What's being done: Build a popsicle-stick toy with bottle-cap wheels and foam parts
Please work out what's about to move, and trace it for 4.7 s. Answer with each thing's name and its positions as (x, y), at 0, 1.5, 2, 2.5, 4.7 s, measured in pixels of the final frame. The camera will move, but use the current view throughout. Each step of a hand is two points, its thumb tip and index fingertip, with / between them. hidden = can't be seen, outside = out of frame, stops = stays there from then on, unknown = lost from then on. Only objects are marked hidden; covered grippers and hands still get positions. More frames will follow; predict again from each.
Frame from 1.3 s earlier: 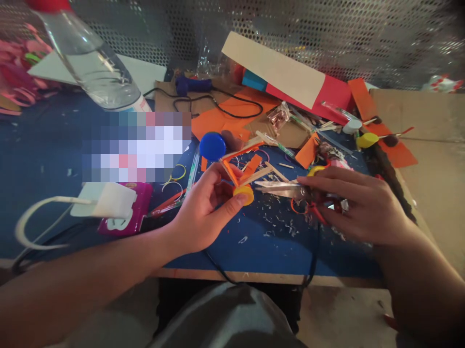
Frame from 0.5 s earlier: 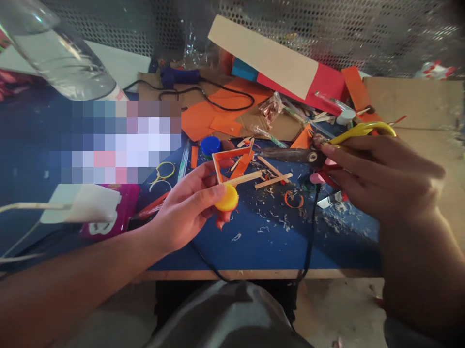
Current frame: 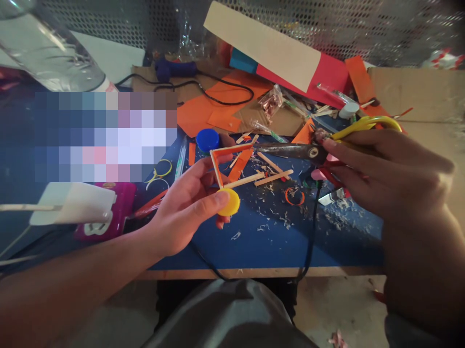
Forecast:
popsicle-stick toy with bottle-cap wheels: (219, 171) (221, 188) stops
scissors with yellow and red handles: (315, 152) (323, 159) (328, 162) (326, 160) hidden
left hand: (233, 193)/(234, 160) (239, 216)/(246, 183) (234, 218)/(244, 189) (233, 216)/(247, 173) (235, 222)/(250, 186)
right hand: (329, 163)/(327, 141) (334, 163)/(345, 156) (338, 163)/(346, 161) (334, 164)/(346, 155) unknown

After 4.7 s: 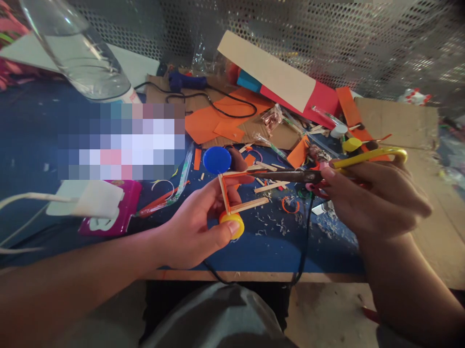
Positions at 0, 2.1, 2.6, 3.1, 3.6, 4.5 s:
scissors with yellow and red handles: hidden (303, 181) (301, 182) (299, 184) (296, 184) (293, 184)
left hand: (239, 223)/(255, 190) (243, 223)/(250, 200) (244, 225)/(244, 208) (244, 227)/(240, 216) (246, 227)/(241, 216) (248, 228)/(241, 215)

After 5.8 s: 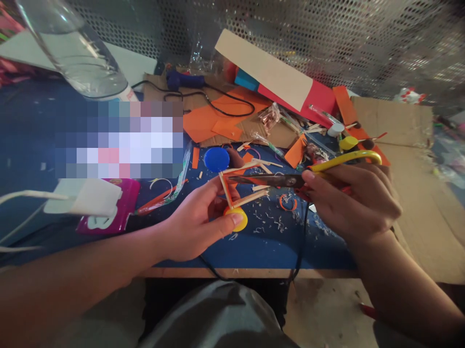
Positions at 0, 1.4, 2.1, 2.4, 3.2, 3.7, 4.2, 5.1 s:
popsicle-stick toy with bottle-cap wheels: (227, 189) (214, 171) (206, 166) (209, 165) (225, 175) (226, 175) (226, 176) (225, 172)
scissors with yellow and red handles: (294, 181) (294, 187) (288, 188) (291, 183) (290, 196) (289, 196) stops
left hand: (247, 215)/(243, 198) (236, 182)/(227, 170) (228, 173)/(221, 165) (234, 173)/(225, 175) (241, 192)/(232, 195) (241, 191)/(232, 196) (239, 191)/(231, 196) (250, 189)/(238, 186)
right hand: (305, 178)/(300, 178) (300, 202)/(297, 174) (298, 196)/(295, 178) (302, 196)/(301, 177) (309, 207)/(294, 188) (306, 205)/(290, 190) stops

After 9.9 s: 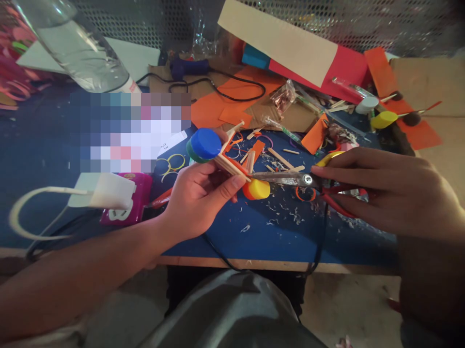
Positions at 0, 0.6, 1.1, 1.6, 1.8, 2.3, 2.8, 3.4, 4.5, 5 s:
popsicle-stick toy with bottle-cap wheels: (232, 165) (231, 166) (231, 166) (230, 165) (231, 165) (230, 166) (230, 167) (229, 168) (223, 159) (227, 163)
scissors with yellow and red handles: (307, 180) (308, 181) (306, 181) (305, 179) (305, 180) (304, 180) (302, 180) (302, 181) (319, 181) (309, 177)
left hand: (261, 178)/(245, 182) (257, 179)/(244, 183) (260, 178)/(243, 183) (257, 179)/(242, 180) (258, 180)/(244, 179) (255, 180)/(243, 179) (255, 180)/(245, 184) (254, 181)/(246, 183) (248, 171)/(234, 168) (251, 173)/(239, 170)

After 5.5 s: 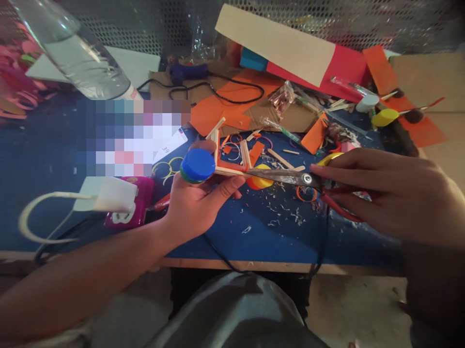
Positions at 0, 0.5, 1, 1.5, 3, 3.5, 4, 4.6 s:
popsicle-stick toy with bottle-cap wheels: (229, 167) (230, 168) (231, 169) (231, 170) (233, 173) stops
scissors with yellow and red handles: (307, 179) (307, 178) (308, 180) (307, 180) (304, 182) (301, 184) stops
left hand: (252, 178)/(236, 175) (252, 179)/(239, 176) (248, 181)/(239, 176) (250, 182)/(241, 179) (251, 186)/(248, 183) (253, 185)/(248, 186) (258, 187)/(248, 187) (259, 191)/(250, 188)
right hand: (331, 186)/(307, 171) (330, 186)/(308, 169) (331, 185)/(308, 174) (329, 188)/(308, 172) (325, 189)/(304, 175) (321, 189)/(299, 177) (321, 191)/(297, 178) (318, 193)/(299, 174)

